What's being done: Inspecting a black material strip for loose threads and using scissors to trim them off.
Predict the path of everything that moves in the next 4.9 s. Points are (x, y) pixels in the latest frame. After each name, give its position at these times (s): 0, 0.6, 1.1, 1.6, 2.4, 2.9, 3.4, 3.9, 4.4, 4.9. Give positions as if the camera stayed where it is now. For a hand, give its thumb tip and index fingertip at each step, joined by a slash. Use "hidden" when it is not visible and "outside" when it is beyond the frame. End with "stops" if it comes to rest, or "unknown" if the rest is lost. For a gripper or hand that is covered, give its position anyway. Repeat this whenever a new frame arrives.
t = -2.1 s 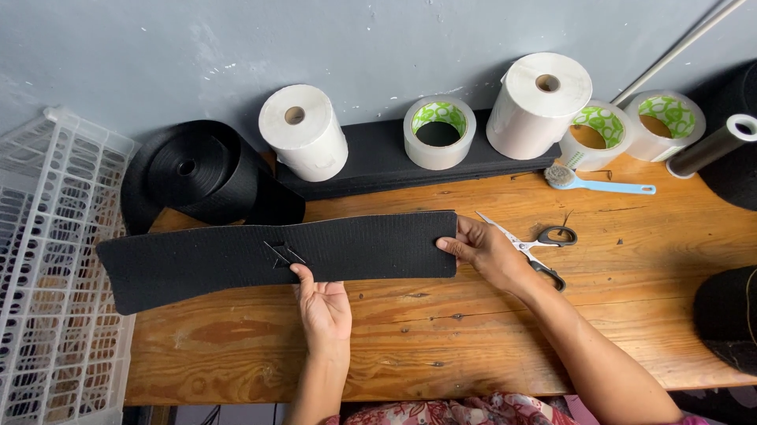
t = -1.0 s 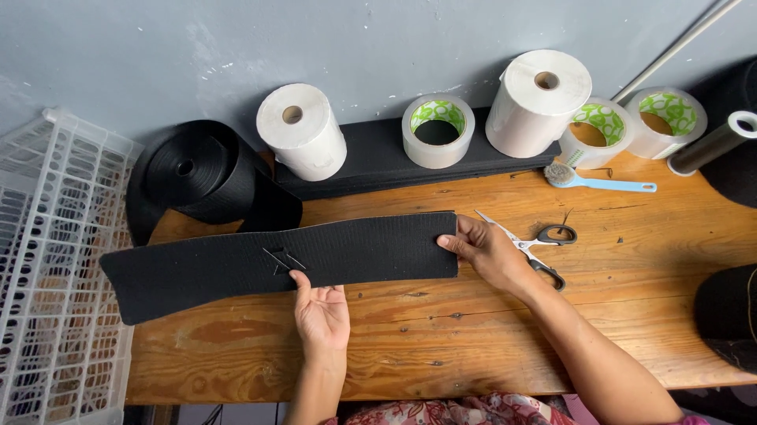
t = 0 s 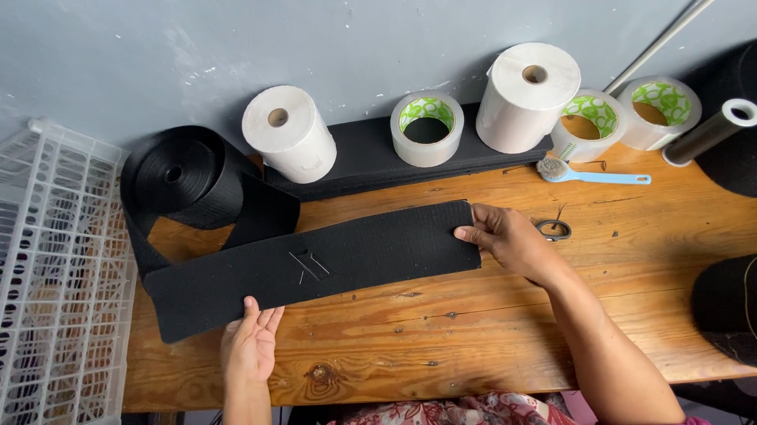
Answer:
black fabric strip with pins: (311, 266) (308, 265) (306, 266) (306, 265) (308, 265) (313, 274) (339, 262) (320, 293) stops
left hand: (247, 299)/(264, 306) (244, 298)/(256, 302) (240, 298)/(251, 314) (240, 299)/(252, 315) (243, 300)/(255, 305) (245, 311)/(262, 310) (357, 291)/(368, 286) (446, 232)/(434, 220) (442, 228)/(432, 220) (442, 228)/(434, 220)
right hand: (456, 230)/(488, 241) (453, 236)/(476, 247) (451, 240)/(474, 248) (452, 234)/(477, 247) (455, 235)/(468, 246) (457, 237)/(478, 250) (464, 240)/(482, 251) (460, 247)/(468, 254) (479, 242)/(482, 259) (467, 264)/(476, 273)

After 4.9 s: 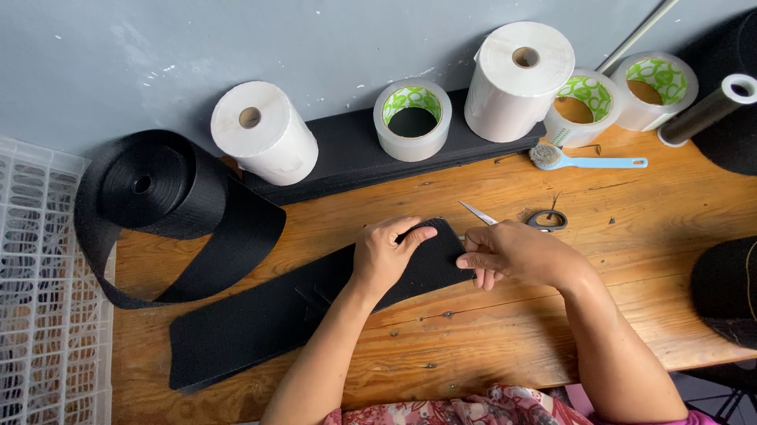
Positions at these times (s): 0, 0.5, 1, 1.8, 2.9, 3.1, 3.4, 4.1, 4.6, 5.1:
black-handled scissors: (494, 223) (494, 223) (494, 223) (494, 223) (494, 223) (489, 240) (503, 240) (479, 248) (496, 240) (495, 249)
left hand: (434, 228)/(426, 220) (436, 230)/(428, 223) (434, 229)/(424, 221) (429, 228)/(421, 219) (433, 236)/(426, 227) (433, 238)/(426, 227) (432, 238)/(426, 229) (434, 244)/(427, 230) (432, 242)/(427, 253) (428, 242)/(416, 252)
right hand: (462, 265)/(472, 273) (459, 263)/(468, 271) (458, 264)/(463, 271) (470, 232)/(472, 247) (541, 250)/(534, 212) (536, 260)/(541, 223) (543, 256)/(539, 248) (460, 278)/(478, 254) (462, 282)/(477, 253) (461, 289)/(475, 259)

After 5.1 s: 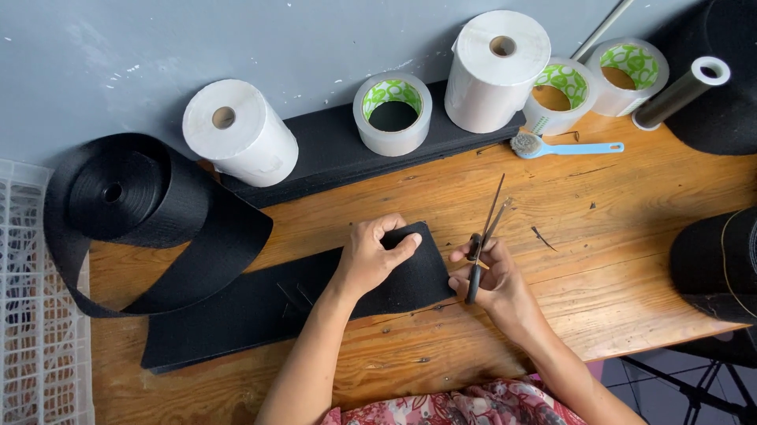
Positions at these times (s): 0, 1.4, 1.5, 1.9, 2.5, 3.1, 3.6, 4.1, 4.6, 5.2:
black fabric strip with pins: (293, 299) (299, 302) (299, 303) (299, 303) (306, 304) (301, 312) stops
black-handled scissors: (484, 240) (562, 242) (560, 244) (547, 275) (502, 329) (477, 298) (468, 285) (465, 280) stops
left hand: (416, 236)/(404, 247) (432, 251)/(422, 251) (432, 251)/(422, 249) (433, 252)/(424, 245) (436, 244)/(426, 253) (441, 261)/(433, 256) (441, 262)/(436, 271) stops
right hand: (451, 282)/(463, 251) (554, 276)/(562, 262) (552, 278)/(557, 269) (517, 312)/(504, 312) (494, 370)/(484, 374) (479, 322)/(484, 327) (486, 312)/(501, 315) (492, 311)/(505, 311) stops

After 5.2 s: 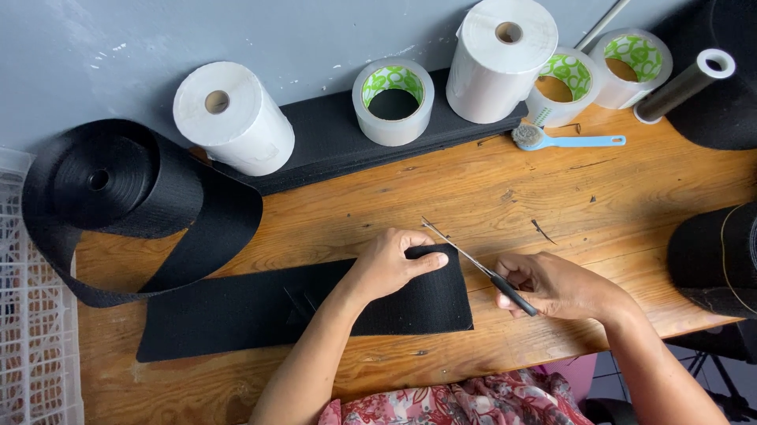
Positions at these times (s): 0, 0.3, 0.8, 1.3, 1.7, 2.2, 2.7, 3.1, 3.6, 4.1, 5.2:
black fabric strip with pins: (299, 306) (300, 304) (301, 301) (333, 291) (318, 290) (302, 292) (304, 290) (299, 290) (293, 300) stops
black-handled scissors: (483, 269) (479, 264) (505, 249) (531, 255) (502, 268) (492, 265) (496, 284) (495, 263) (470, 313) (487, 286) (469, 262)
left hand: (443, 256)/(439, 265) (445, 256)/(440, 264) (442, 249)/(437, 255) (467, 236)/(453, 244) (453, 234)/(447, 238) (441, 246)/(429, 219) (432, 253)/(428, 243) (438, 251)/(436, 238) (436, 253)/(429, 243) (434, 255)/(428, 247) (441, 270)/(438, 258)
right hand: (490, 308)/(505, 301) (489, 307)/(505, 291) (511, 282)/(504, 284) (479, 293)/(496, 266) (470, 281)/(493, 273) (461, 278)/(484, 266) (454, 293)/(476, 279) (465, 295)/(479, 282) (477, 349)/(471, 351) (488, 315)/(477, 318) (474, 303)/(495, 285)

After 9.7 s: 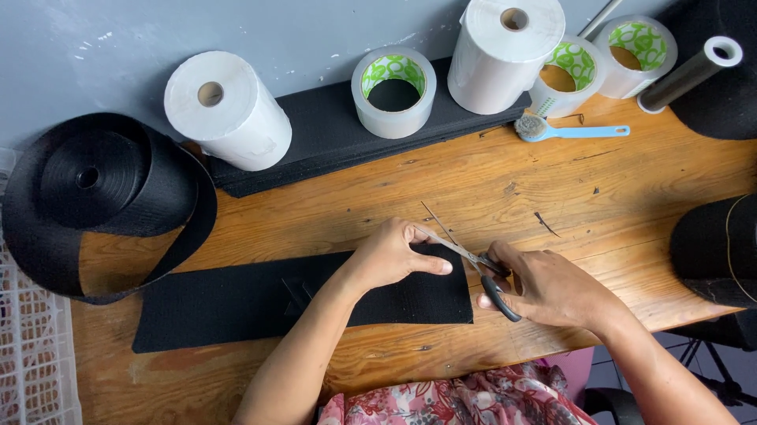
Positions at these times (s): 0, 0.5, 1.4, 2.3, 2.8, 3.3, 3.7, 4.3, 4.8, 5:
black fabric strip with pins: (298, 296) (297, 296) (296, 291) (289, 286) (287, 285) (289, 287) (285, 288) (288, 297) stops
black-handled scissors: (471, 257) (474, 260) (535, 257) (490, 251) (498, 231) (497, 225) (487, 237) (467, 253) (469, 245) (471, 245)
left hand: (447, 274)/(444, 261) (448, 274)/(448, 257) (445, 248)/(442, 241) (427, 195)/(421, 192) (432, 198)/(427, 188) (435, 201)/(428, 188) (419, 188)/(414, 182) (422, 187)/(412, 189) stops
right hand: (479, 302)/(496, 277) (481, 303)/(508, 281) (496, 297)/(506, 270) (471, 288)/(468, 275) (451, 251)/(468, 236) (455, 245)/(471, 235) (466, 269)/(462, 262) (465, 285)/(447, 284) (467, 276)/(445, 275) (468, 276)/(446, 274)

